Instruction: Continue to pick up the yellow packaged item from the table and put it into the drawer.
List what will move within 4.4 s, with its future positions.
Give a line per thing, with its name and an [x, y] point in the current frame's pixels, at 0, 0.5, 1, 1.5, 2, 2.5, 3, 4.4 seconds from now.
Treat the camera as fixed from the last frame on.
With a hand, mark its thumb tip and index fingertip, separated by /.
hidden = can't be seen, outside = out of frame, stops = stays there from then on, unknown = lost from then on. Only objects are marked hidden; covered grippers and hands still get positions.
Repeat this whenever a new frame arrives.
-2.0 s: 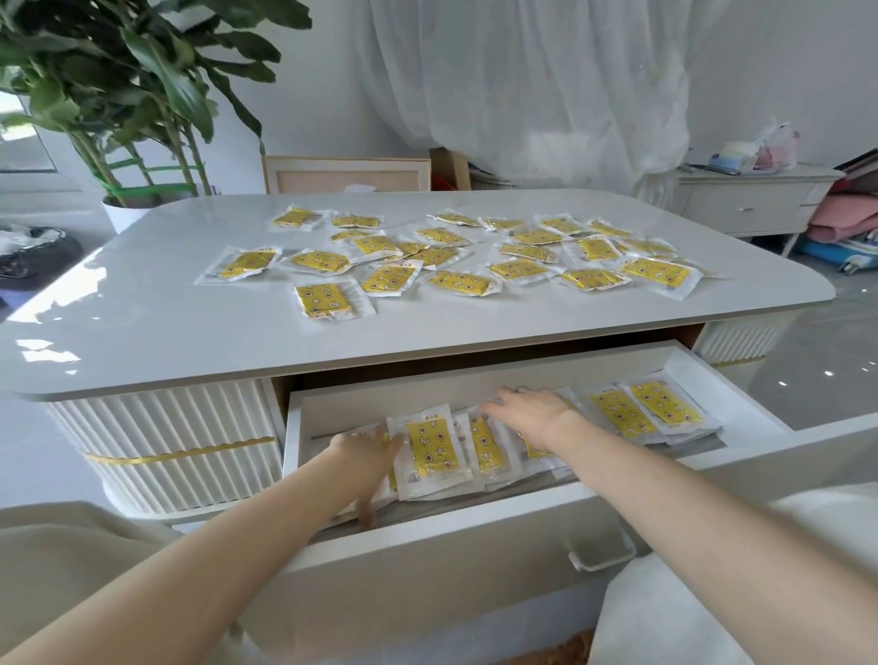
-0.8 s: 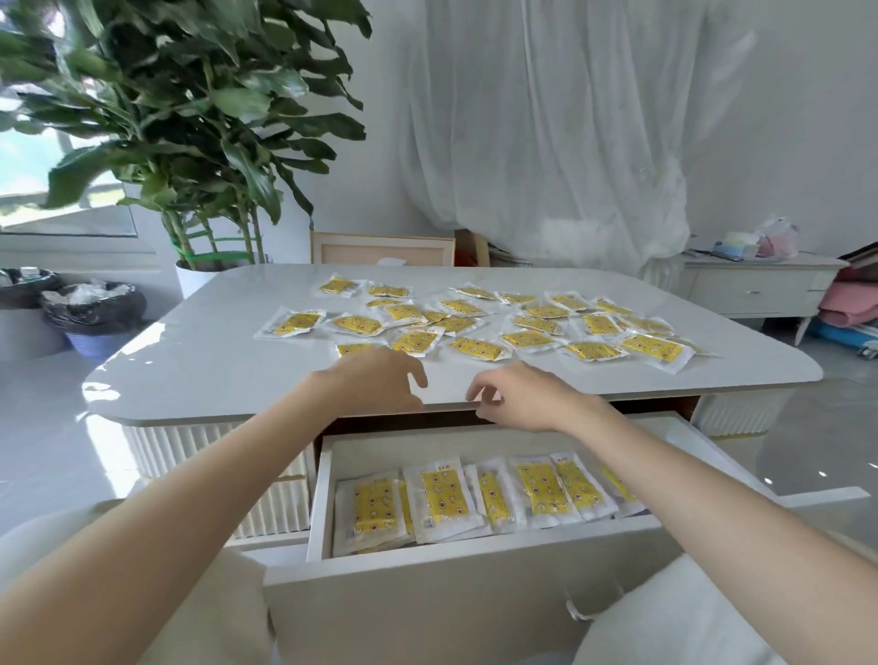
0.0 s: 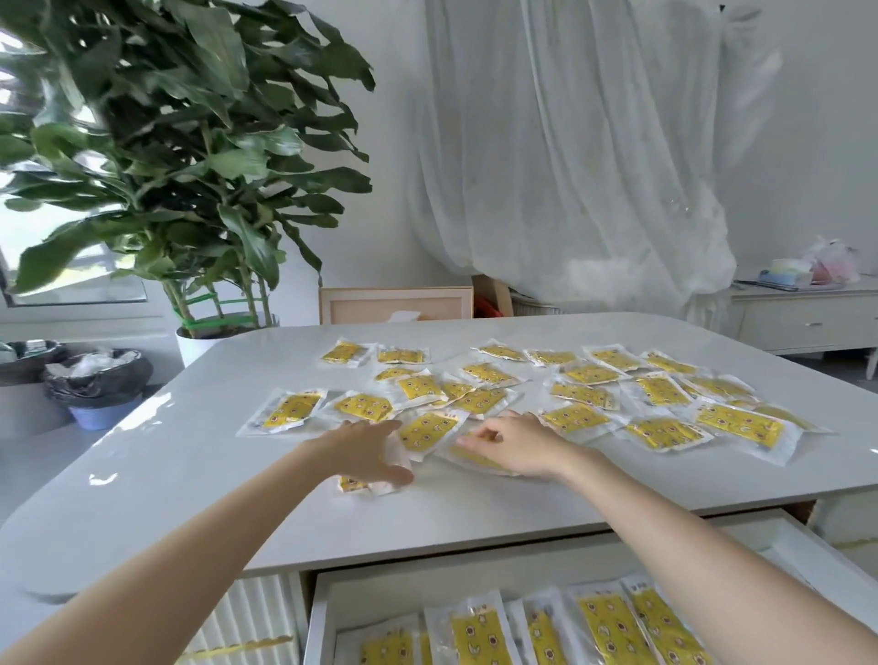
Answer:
yellow patterned packet: [365, 474] [364, 485] [366, 492] [360, 492] [339, 474] [325, 461] [337, 463] outside
yellow patterned packet: [480, 455] [510, 479] [523, 479] [487, 436] [441, 406] [415, 425] [440, 424] [596, 645]
yellow patterned packet: [427, 431] [427, 431] [427, 431] [427, 431] [427, 431] [427, 431] [460, 444] [643, 640]
left hand: [413, 473]/[403, 415] [395, 492]/[380, 432] [402, 502]/[384, 444] [388, 509]/[366, 439] [343, 485]/[352, 442] [332, 467]/[334, 430] [344, 470]/[345, 426] [377, 655]/[414, 653]
right hand: [458, 445]/[473, 444] [474, 493]/[512, 463] [496, 482]/[520, 465] [484, 429]/[489, 429] [444, 410]/[447, 404] [399, 436]/[462, 399] [429, 449]/[457, 429] [608, 645]/[613, 645]

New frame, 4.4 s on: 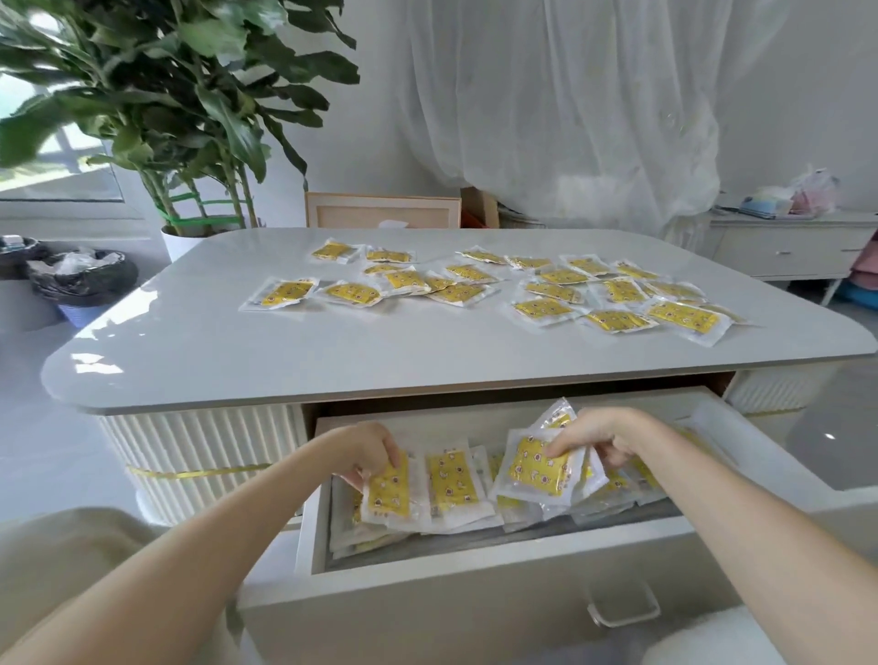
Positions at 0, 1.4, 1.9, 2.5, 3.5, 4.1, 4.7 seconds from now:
yellow patterned packet: [390, 488] [505, 483] [508, 487] [508, 481] [501, 474] stops
yellow patterned packet: [539, 465] [586, 460] [615, 466] stops
yellow patterned packet: [573, 455] [559, 479] stops
yellow patterned packet: [542, 308] [542, 308] [542, 308] [542, 308] [542, 308] [547, 308] [414, 338]
yellow patterned packet: [619, 321] [619, 321] [619, 321] [619, 321] [619, 321] [586, 321] [446, 357]
yellow patterned packet: [685, 317] [685, 317] [685, 317] [685, 317] [685, 317] [634, 309] [468, 322]
left hand: [369, 467]/[398, 468] [525, 522]/[507, 445] [525, 526]/[528, 447] [522, 511]/[532, 459] [518, 323]/[512, 288] [553, 313]/[555, 295] [416, 344]/[417, 328]
right hand: [548, 464]/[552, 466] [603, 435]/[600, 446] [620, 444]/[628, 434] [599, 476]/[585, 447] [612, 316]/[626, 308] [595, 306]/[607, 304] [443, 333]/[443, 321]

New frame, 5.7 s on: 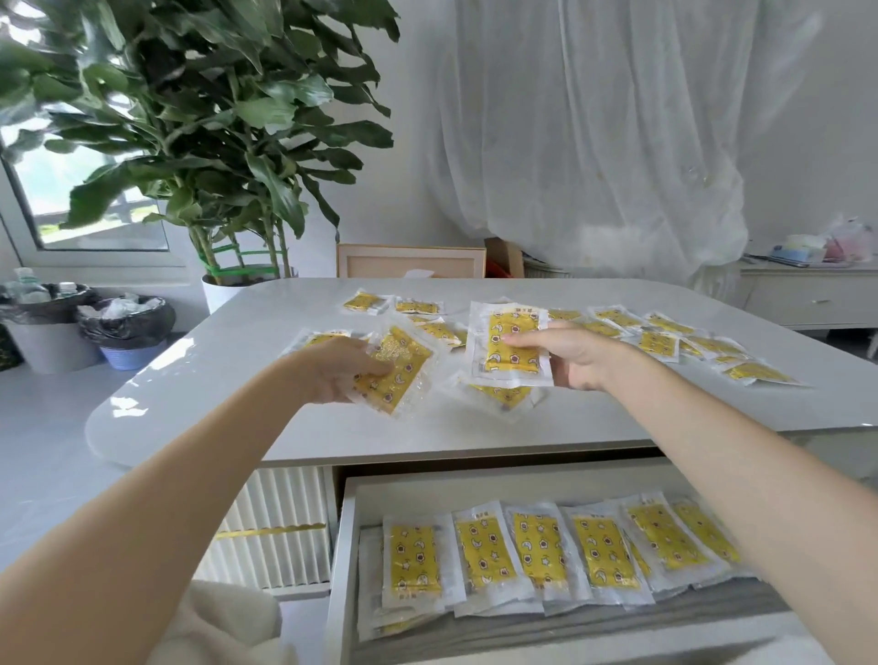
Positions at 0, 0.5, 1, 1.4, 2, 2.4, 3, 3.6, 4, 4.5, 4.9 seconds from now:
yellow patterned packet: [392, 369] [414, 527] [399, 560] [409, 579] [405, 575] [406, 578] [391, 560] stops
yellow patterned packet: [512, 343] [517, 512] [547, 540] [550, 524] [629, 531] [637, 543] stops
yellow patterned packet: [502, 392] [502, 392] [502, 392] [502, 392] [502, 392] [502, 392] [502, 392] [471, 383] [462, 384] [455, 387] [453, 385]
yellow patterned packet: [324, 340] [324, 340] [324, 340] [324, 340] [324, 340] [324, 340] [324, 340] [324, 340] [316, 349] [314, 354] [300, 322]
left hand: [395, 371]/[392, 362] [419, 499]/[414, 507] [379, 533]/[379, 476] [414, 612]/[451, 519] [424, 630]/[468, 537] [431, 603]/[455, 551] [449, 440]/[435, 432] [361, 364]/[346, 330] [341, 341]/[339, 343] [351, 361]/[329, 362] [318, 321]/[314, 316]
right hand: [500, 346]/[495, 341] [506, 495]/[513, 509] [551, 528]/[556, 524] [556, 517]/[553, 517] [649, 514]/[651, 475] [628, 565]/[593, 530] [514, 411]/[508, 400] [455, 389]/[470, 401] [435, 383]/[469, 363] [426, 387]/[450, 357] [424, 389]/[449, 358]

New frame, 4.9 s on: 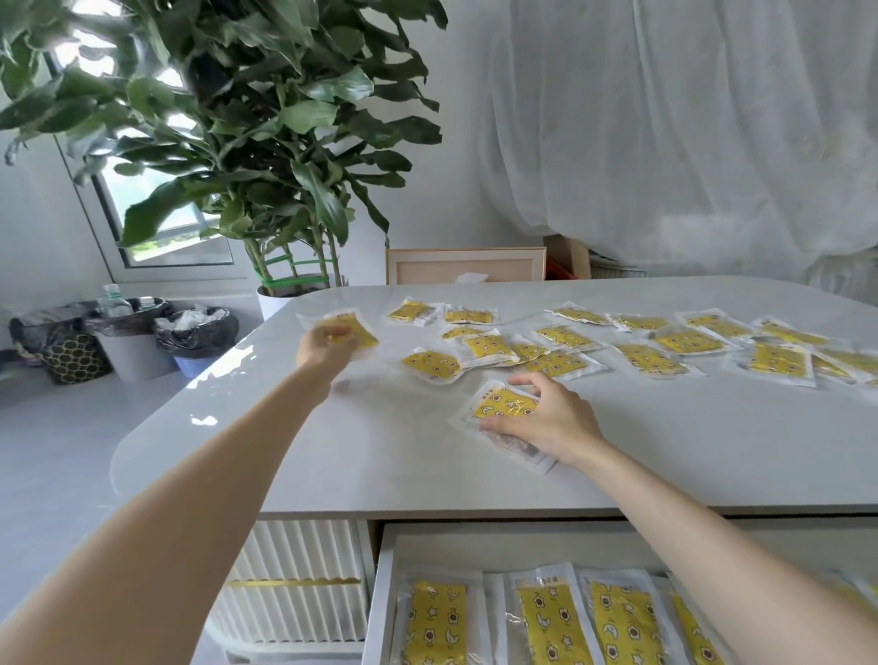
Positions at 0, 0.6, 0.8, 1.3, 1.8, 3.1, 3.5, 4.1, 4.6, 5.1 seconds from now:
yellow patterned packet: [510, 414] [511, 414] [511, 412] [513, 401] [554, 336] [642, 631] [710, 597] [710, 627] stops
yellow patterned packet: [346, 332] [444, 368] [451, 368] [451, 358] [481, 334] [506, 451] [601, 643] [607, 604] [796, 621] [823, 616]
yellow patterned packet: [432, 363] [431, 375] [432, 377] [433, 371] [467, 369] [457, 503] [523, 663] [545, 657] outside [555, 638]
left hand: [356, 335]/[352, 330] [444, 366]/[397, 367] [458, 366]/[403, 361] [440, 360]/[420, 362] [471, 335]/[447, 332] [475, 434]/[476, 435] [571, 584]/[570, 592] [565, 580]/[553, 602] outside/[575, 559] outside/[585, 604]
right hand: [475, 419]/[506, 378] [479, 413]/[507, 374] [479, 413]/[505, 373] [489, 404]/[509, 395] [539, 309]/[542, 325] [655, 637]/[658, 654] [740, 602]/[742, 578] [621, 603]/[619, 592] [813, 616]/[809, 592] [804, 590]/[827, 587]

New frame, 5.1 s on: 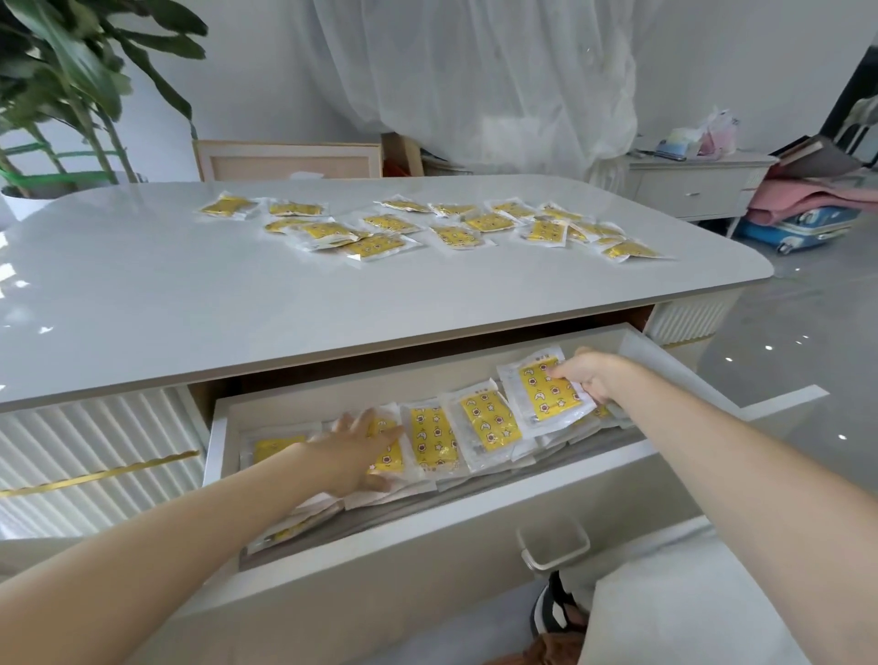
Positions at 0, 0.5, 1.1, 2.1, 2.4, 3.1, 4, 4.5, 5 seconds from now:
yellow patterned packet: [549, 388] [593, 379] [589, 390] [596, 379] [596, 379] [596, 379] hidden hidden hidden
yellow patterned packet: [457, 237] [457, 237] [457, 237] [457, 237] [457, 237] [455, 228] [402, 251] [300, 296] [227, 331]
yellow patterned packet: [628, 250] [628, 250] [628, 250] [628, 250] [628, 250] [628, 250] [540, 249] [425, 274] [379, 294]
yellow patterned packet: [546, 232] [546, 232] [546, 232] [546, 232] [546, 232] [546, 232] [455, 237] [315, 242] [333, 279]
yellow patterned packet: [597, 229] [597, 229] [597, 229] [597, 229] [597, 229] hidden [489, 233] [358, 258] [324, 265]
left hand: [392, 487]/[403, 422] [482, 444]/[494, 404] [487, 455]/[513, 422] [385, 281]/[387, 253] [423, 255]/[424, 224] [483, 231]/[484, 206] [436, 258]/[438, 249] [329, 303]/[319, 291] [260, 333]/[226, 277]
right hand: [541, 377]/[557, 375] [599, 370]/[608, 371] [562, 403]/[564, 370] [512, 268]/[508, 251] [508, 256]/[525, 234] [560, 217]/[560, 210] [468, 249]/[480, 232] [345, 280]/[352, 257] [359, 312]/[411, 273]

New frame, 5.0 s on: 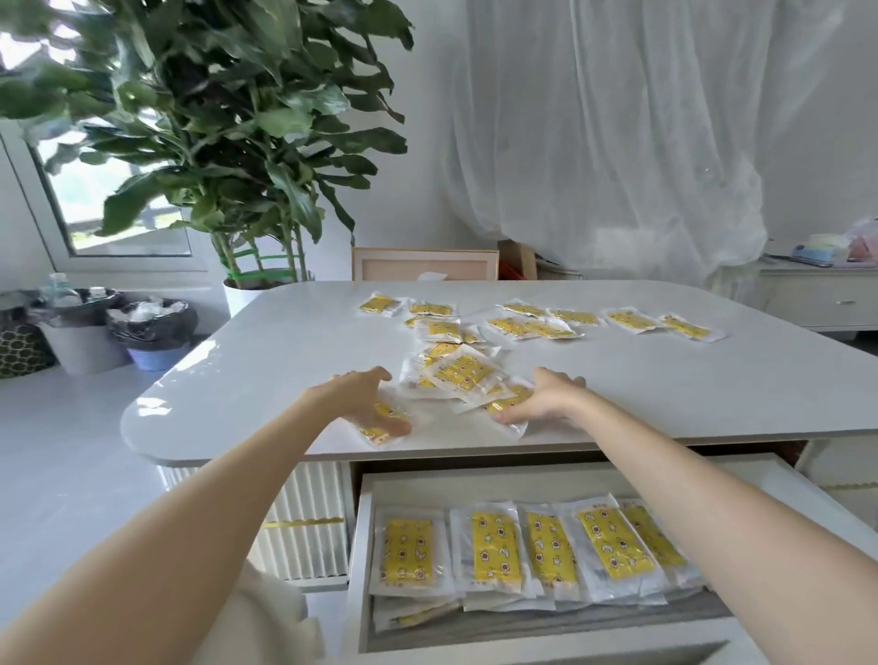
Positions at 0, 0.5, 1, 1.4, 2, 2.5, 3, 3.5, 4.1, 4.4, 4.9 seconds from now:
yellow patterned packet: [380, 418] [403, 411] [441, 431] [413, 382] [422, 401] [429, 392] [440, 507] [416, 555] [436, 550] [445, 570] [445, 570]
yellow patterned packet: [509, 402] [521, 414] [521, 414] [551, 387] [480, 375] [498, 337] [542, 409] [555, 534] [581, 546] [563, 519] [588, 512]
yellow patterned packet: [464, 372] [464, 372] [464, 372] [464, 372] [466, 365] [469, 359] [548, 471] [589, 612] [589, 612] [589, 612] [567, 571]
left hand: [411, 426]/[386, 374] [410, 416]/[402, 364] [442, 432]/[442, 408] [414, 373]/[400, 369] [423, 387]/[416, 383] [432, 375]/[422, 367] [453, 481]/[450, 469] [437, 521]/[419, 503] [424, 508]/[432, 476] [517, 551]/[504, 522] [550, 559]/[538, 562]
right hand: [490, 416]/[535, 382] [511, 435]/[546, 412] [512, 414]/[542, 400] [567, 381]/[565, 378] [487, 364]/[492, 363] [506, 327]/[511, 325] [537, 383]/[532, 378] [531, 506]/[532, 495] [565, 521]/[563, 513] [556, 495]/[546, 486] [599, 488]/[596, 479]

